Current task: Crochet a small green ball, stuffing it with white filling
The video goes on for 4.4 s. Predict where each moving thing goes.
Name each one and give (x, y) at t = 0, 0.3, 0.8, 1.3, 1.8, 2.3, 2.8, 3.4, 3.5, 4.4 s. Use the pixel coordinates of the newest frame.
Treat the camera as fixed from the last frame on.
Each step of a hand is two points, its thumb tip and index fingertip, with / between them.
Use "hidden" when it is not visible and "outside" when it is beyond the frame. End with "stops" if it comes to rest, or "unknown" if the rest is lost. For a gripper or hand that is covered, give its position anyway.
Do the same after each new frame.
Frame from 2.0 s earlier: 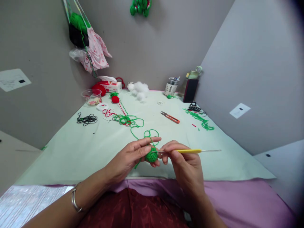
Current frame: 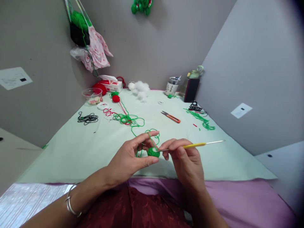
yellow-handled crochet hook: (191, 146) (193, 151) (174, 192) (197, 157) (189, 144) (192, 158) (192, 146) (191, 144) (190, 143) (191, 145)
left hand: (161, 159)/(160, 133) (159, 158)/(160, 133) (159, 149)/(161, 136) (159, 154)/(159, 133) (155, 150)/(163, 140) (163, 162)/(165, 140) (160, 162)/(164, 139) (163, 166)/(165, 137) (163, 165)/(164, 135) (161, 162)/(163, 156)
right hand: (177, 146)/(170, 150) (173, 151)/(164, 156) (161, 163)/(157, 159) (176, 152)/(170, 152) (179, 143)/(173, 147) (169, 151)/(164, 151) (177, 147)/(169, 151) (179, 147)/(172, 152) (181, 145)/(173, 151) (176, 149)/(168, 154)

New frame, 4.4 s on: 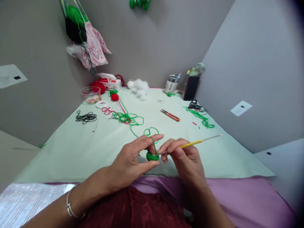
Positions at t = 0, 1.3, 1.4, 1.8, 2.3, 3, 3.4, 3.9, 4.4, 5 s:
small green crochet ball: (152, 156) (152, 153) (153, 152) (154, 150) (153, 152) (157, 154) (151, 154) (156, 154) (154, 151) (145, 142)
yellow-handled crochet hook: (190, 144) (185, 205) (196, 196) (174, 193) (203, 170) (195, 153) (178, 157) (182, 151) (174, 145) (165, 137)
left hand: (160, 160)/(162, 154) (161, 156)/(160, 137) (159, 154)/(161, 139) (160, 151)/(158, 133) (161, 157)/(159, 129) (162, 163)/(164, 137) (161, 161)/(160, 133) (160, 159)/(159, 135) (158, 147)/(157, 130) (150, 133)/(148, 123)
right hand: (175, 148)/(167, 153) (162, 165)/(155, 161) (168, 164)/(161, 161) (161, 161)/(152, 159) (175, 158)/(169, 156) (176, 150)/(169, 152) (156, 151)/(150, 149) (161, 145)/(158, 145) (157, 144)/(155, 142) (148, 134)/(143, 132)

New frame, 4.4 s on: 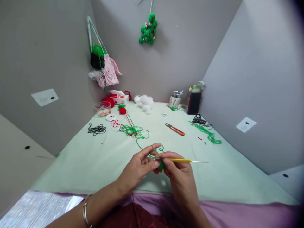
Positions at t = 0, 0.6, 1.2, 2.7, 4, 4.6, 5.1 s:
small green crochet ball: (160, 166) (151, 156) (156, 159) (156, 164) stops
yellow-handled crochet hook: (179, 160) (170, 152) (181, 160) (185, 156) (191, 165) (194, 156) (199, 159)
left hand: (164, 161)/(162, 145) (156, 148)/(154, 138) (161, 163)/(157, 134) (162, 168)/(150, 131) (163, 168)/(153, 133) (162, 167)/(157, 136) (161, 168)/(157, 137)
right hand: (163, 159)/(161, 156) (155, 148)/(150, 146) (164, 155)/(160, 151) (179, 155)/(170, 156) (173, 161)/(164, 161) (185, 156)/(175, 160) (184, 161)/(174, 165)

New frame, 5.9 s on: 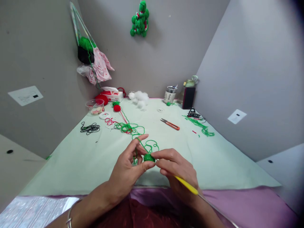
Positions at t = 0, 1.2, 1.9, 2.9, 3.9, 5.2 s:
yellow-handled crochet hook: (187, 185) (188, 184) (193, 179) (175, 193) (188, 152) (185, 153)
left hand: (156, 160)/(147, 137) (156, 161)/(150, 141) (158, 165)/(153, 146) (158, 160)/(145, 132) (152, 157)/(158, 142) (159, 169)/(153, 138)
right hand: (163, 168)/(154, 167) (164, 168)/(154, 167) (168, 169)/(158, 166) (160, 167)/(153, 161) (177, 152)/(171, 158) (172, 155)/(164, 156)

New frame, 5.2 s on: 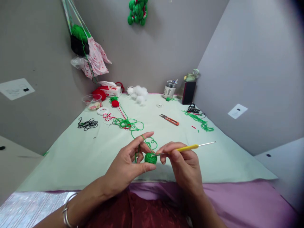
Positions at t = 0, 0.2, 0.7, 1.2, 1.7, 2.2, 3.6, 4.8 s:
small green crochet ball: (151, 159) (150, 159) (148, 156) (151, 160) (145, 155) (146, 159) (152, 161) (152, 158)
yellow-handled crochet hook: (186, 148) (188, 150) (181, 190) (182, 197) (194, 161) (186, 149) (182, 152) (191, 156)
left hand: (159, 164)/(153, 133) (159, 163)/(153, 133) (158, 158)/(151, 135) (159, 165)/(156, 138) (153, 158)/(152, 134) (148, 145)/(158, 144) (159, 168)/(156, 135) (155, 158)/(154, 151)
right hand: (172, 150)/(163, 151) (172, 152)/(163, 153) (160, 166)/(150, 159) (161, 172)/(156, 166) (173, 157)/(167, 157) (176, 149)/(171, 152) (166, 150)/(159, 151) (172, 151)/(165, 151)

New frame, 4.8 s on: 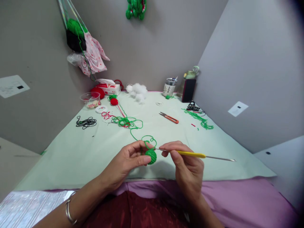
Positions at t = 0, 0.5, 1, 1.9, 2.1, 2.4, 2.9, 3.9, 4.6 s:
small green crochet ball: (151, 156) (151, 158) (151, 163) (151, 158) (150, 157) (150, 156) (149, 157) (149, 160) (147, 157)
yellow-handled crochet hook: (191, 154) (190, 161) (184, 166) (184, 160) (183, 156) (184, 149) (187, 151) (187, 153) (193, 165)
left hand: (154, 156)/(153, 149) (156, 163)/(156, 144) (158, 174)/(155, 136) (155, 159)/(151, 132) (156, 162)/(150, 131) (154, 161)/(150, 131) (154, 162)/(152, 132) (156, 165)/(153, 138) (155, 161)/(150, 151)
right hand: (171, 150)/(164, 149) (166, 154)/(160, 153) (161, 159)/(154, 157) (163, 153)/(157, 154) (162, 151)/(157, 152) (169, 150)/(162, 152) (171, 153)/(163, 156) (170, 155)/(162, 160) (170, 158)/(163, 156)

